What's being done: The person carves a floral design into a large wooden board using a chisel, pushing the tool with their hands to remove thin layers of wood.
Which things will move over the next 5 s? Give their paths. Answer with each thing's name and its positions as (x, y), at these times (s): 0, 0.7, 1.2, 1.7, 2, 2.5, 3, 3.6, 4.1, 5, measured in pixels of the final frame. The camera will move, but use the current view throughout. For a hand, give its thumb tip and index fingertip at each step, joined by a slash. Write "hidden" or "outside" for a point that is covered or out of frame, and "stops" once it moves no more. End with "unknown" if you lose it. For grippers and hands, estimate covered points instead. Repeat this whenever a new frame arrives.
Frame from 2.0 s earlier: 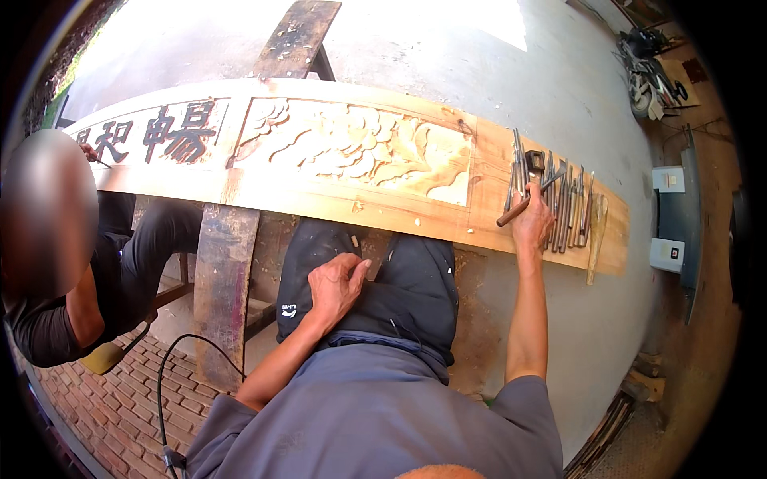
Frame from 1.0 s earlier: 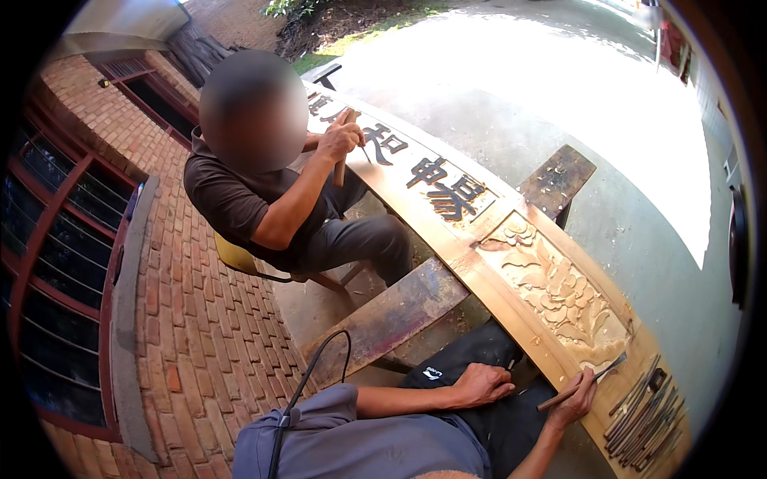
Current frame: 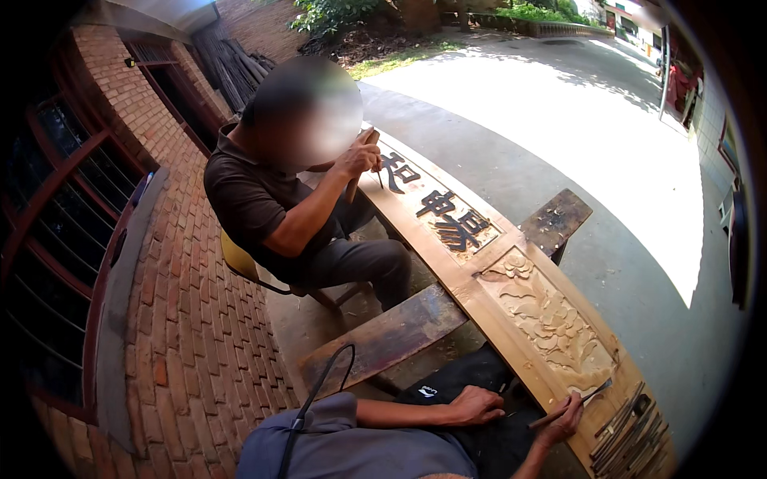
left hand: (500, 413)/(494, 408) (380, 413)/(436, 384) (345, 469)/outside (459, 389)/(497, 381) (507, 410)/(493, 412) (510, 417)/(494, 414) (508, 419)/(495, 415) (508, 420)/(497, 415) (506, 420)/(497, 416) (500, 419)/(491, 414)

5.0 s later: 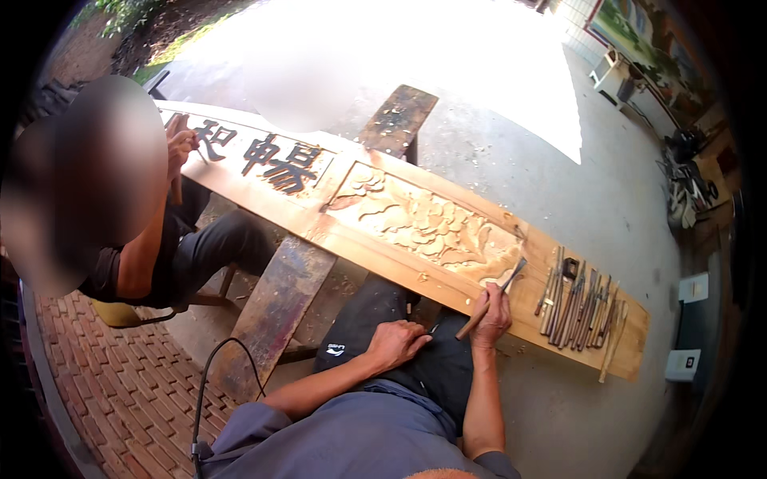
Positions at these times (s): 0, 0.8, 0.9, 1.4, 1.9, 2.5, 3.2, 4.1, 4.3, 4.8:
wide flat chisel with brown wooden handle: (491, 301) (544, 309) (583, 313) (606, 277) (570, 261) (494, 295) stops
left hand: (429, 339)/(418, 338) (427, 338)/(416, 336) (429, 340)/(419, 337) (428, 339)/(418, 337) (422, 339)/(417, 334) (421, 338)/(413, 331) (425, 339)/(415, 333) (433, 342)/(424, 336) (432, 341)/(423, 336) (452, 339)/(446, 336)
right hand: (488, 292)/(491, 283) (544, 291)/(551, 282) (586, 291)/(582, 282) (612, 258)/(593, 268) (563, 240)/(567, 253) (488, 290)/(501, 279) (487, 292)/(493, 282) (496, 294)/(500, 282) unknown

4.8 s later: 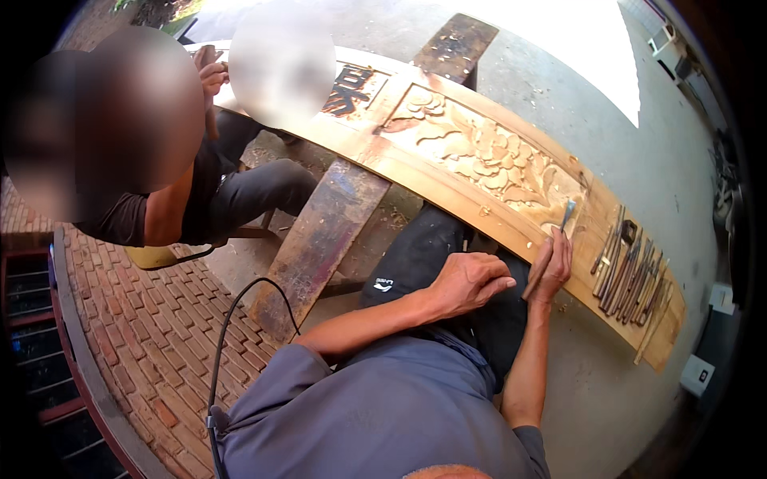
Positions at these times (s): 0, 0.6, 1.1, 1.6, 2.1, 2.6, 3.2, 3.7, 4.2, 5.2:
wide flat chisel with brown wooden handle: (550, 249) (550, 258) (559, 278) (567, 274) (578, 283) (571, 275) (568, 271) (564, 272) (565, 271) (568, 266)
left hand: (510, 286)/(503, 281) (544, 477)/(572, 426) (506, 230)/(503, 226) (484, 202)/(477, 198) (490, 226)/(481, 204) (501, 200)/(503, 184) (529, 161)/(527, 157) (515, 249)/(514, 241) (487, 314)/(483, 307) (471, 238)/(472, 203)
right hand: (551, 240)/(556, 227) (552, 246)/(558, 232) (553, 269)/(566, 255) (563, 266)/(569, 255) (562, 284)/(569, 275) (564, 271)/(569, 261) (566, 264)/(571, 254) (564, 262)/(572, 252) (565, 262)/(572, 252) (571, 254)/(575, 244)

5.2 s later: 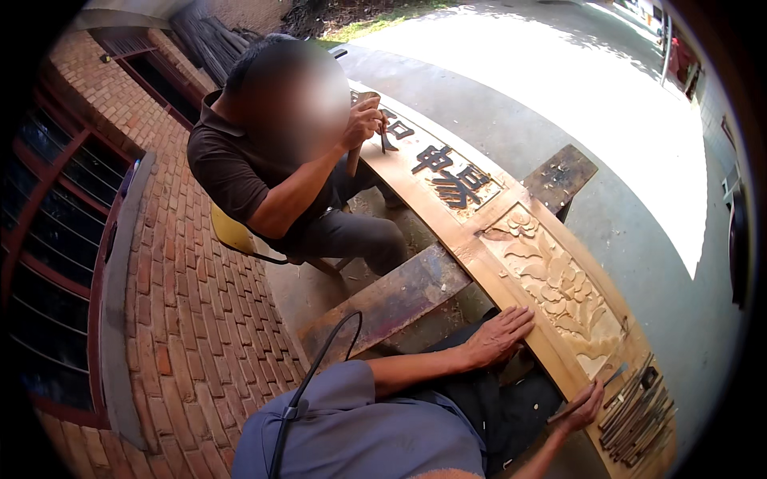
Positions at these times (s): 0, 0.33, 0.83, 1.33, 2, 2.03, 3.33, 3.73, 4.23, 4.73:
wide flat chisel with brown wooden handle: (587, 396) (588, 396) (588, 392) (589, 391) (598, 403) (602, 407) (628, 388) (607, 372) stops
left hand: (518, 348)/(530, 319) (490, 357)/(496, 327) (493, 390)/(497, 381) (496, 387)/(497, 383) (484, 387)/(496, 380) (484, 387)/(496, 380) (492, 394)/(494, 390) stops
right hand: (594, 387)/(601, 379) (594, 389)/(602, 381) (593, 388)/(600, 378) (594, 386)/(601, 379) (606, 391)/(619, 383) (612, 394)/(625, 386) (635, 371)/(637, 364) (612, 364)/(618, 353) stops

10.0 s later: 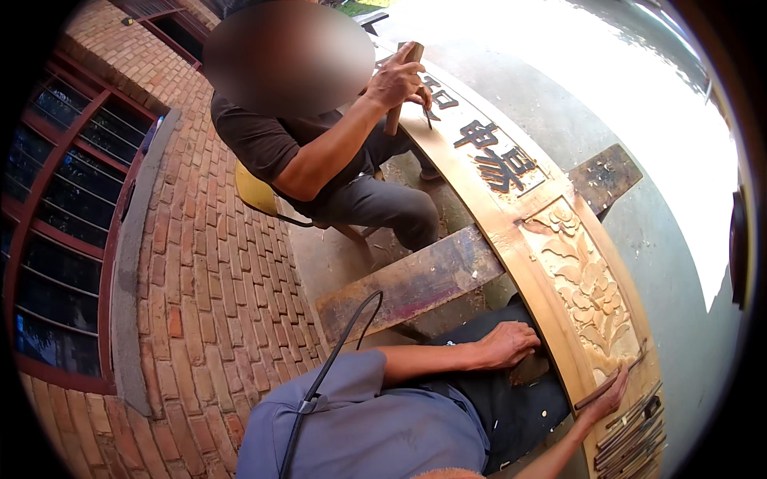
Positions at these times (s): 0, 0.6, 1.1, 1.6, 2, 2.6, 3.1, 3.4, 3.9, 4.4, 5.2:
left hand: (530, 355)/(534, 346) (527, 353)/(525, 348) (543, 321)/(542, 318) (539, 349)/(541, 345) (580, 304)/(593, 285) (613, 339)/(607, 333) (524, 410)/(523, 403) (523, 397)/(518, 388) stops

